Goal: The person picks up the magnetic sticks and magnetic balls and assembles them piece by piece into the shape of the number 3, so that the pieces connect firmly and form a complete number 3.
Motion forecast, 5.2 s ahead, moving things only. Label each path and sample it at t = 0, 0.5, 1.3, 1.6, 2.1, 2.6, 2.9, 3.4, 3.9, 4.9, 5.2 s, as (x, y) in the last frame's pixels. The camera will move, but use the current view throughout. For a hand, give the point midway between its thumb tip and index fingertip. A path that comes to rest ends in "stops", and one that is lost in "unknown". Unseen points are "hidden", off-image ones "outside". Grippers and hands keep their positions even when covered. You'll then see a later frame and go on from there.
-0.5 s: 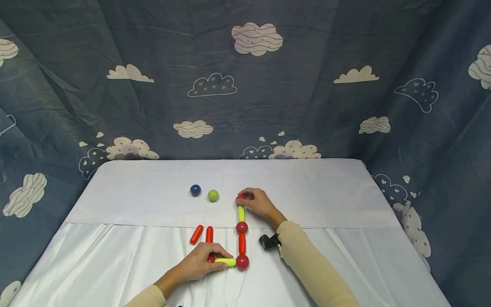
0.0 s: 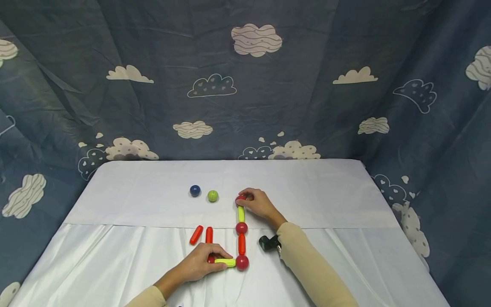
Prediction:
red magnetic stick: (196, 235) (196, 235) (196, 235) (196, 235) (196, 235) (196, 235) (196, 235) (194, 233) (200, 216) (222, 202) (225, 201)
left hand: (238, 262) (238, 262) (238, 261) (238, 262) (238, 261) (215, 233) (208, 230) (205, 231) (211, 215) (232, 202) (235, 202)
right hand: (245, 197) (253, 203) (249, 210) stops

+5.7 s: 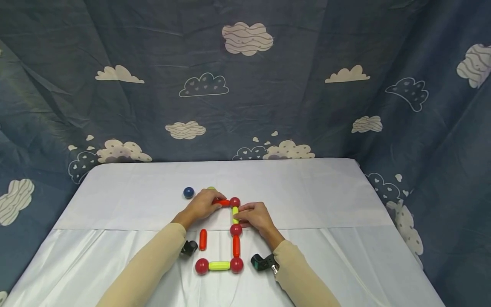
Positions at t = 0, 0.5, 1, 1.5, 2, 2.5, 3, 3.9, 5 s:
green magnetic ball: (211, 191) (209, 191) (208, 192) (207, 193) (205, 195) (203, 198) (201, 201) (206, 204) (206, 204)
left hand: (231, 203) (224, 197) (216, 192) (217, 194) (216, 196) (216, 199) (214, 201) (216, 202) (202, 199)

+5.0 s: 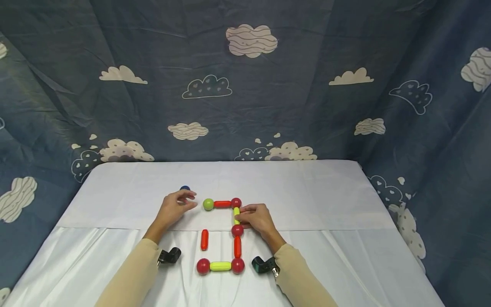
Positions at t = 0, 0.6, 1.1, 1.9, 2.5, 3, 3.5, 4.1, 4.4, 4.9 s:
red magnetic stick: (204, 240) (204, 240) (205, 240) (206, 233) (215, 229) (220, 230) stops
left hand: (204, 199) (211, 230) (215, 239) (214, 233) (223, 229) (228, 230) (229, 230) (198, 205) (191, 193) (194, 189)

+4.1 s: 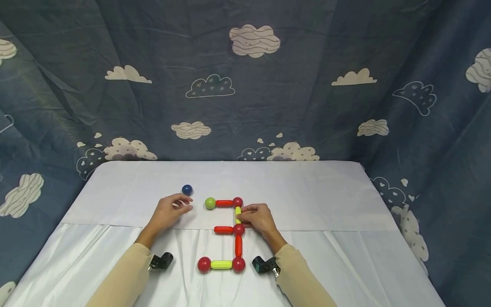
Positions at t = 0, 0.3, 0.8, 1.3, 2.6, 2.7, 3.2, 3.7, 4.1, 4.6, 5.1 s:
blue magnetic ball: (187, 190) (187, 190) (189, 189) (205, 188) (216, 185) (215, 184) (204, 191) (196, 206) (201, 227) (207, 228) (208, 229)
left hand: (200, 203) (193, 192) (196, 188) (202, 186) (226, 186) (225, 186) (215, 190) (207, 207) (211, 227) (217, 228) (219, 228)

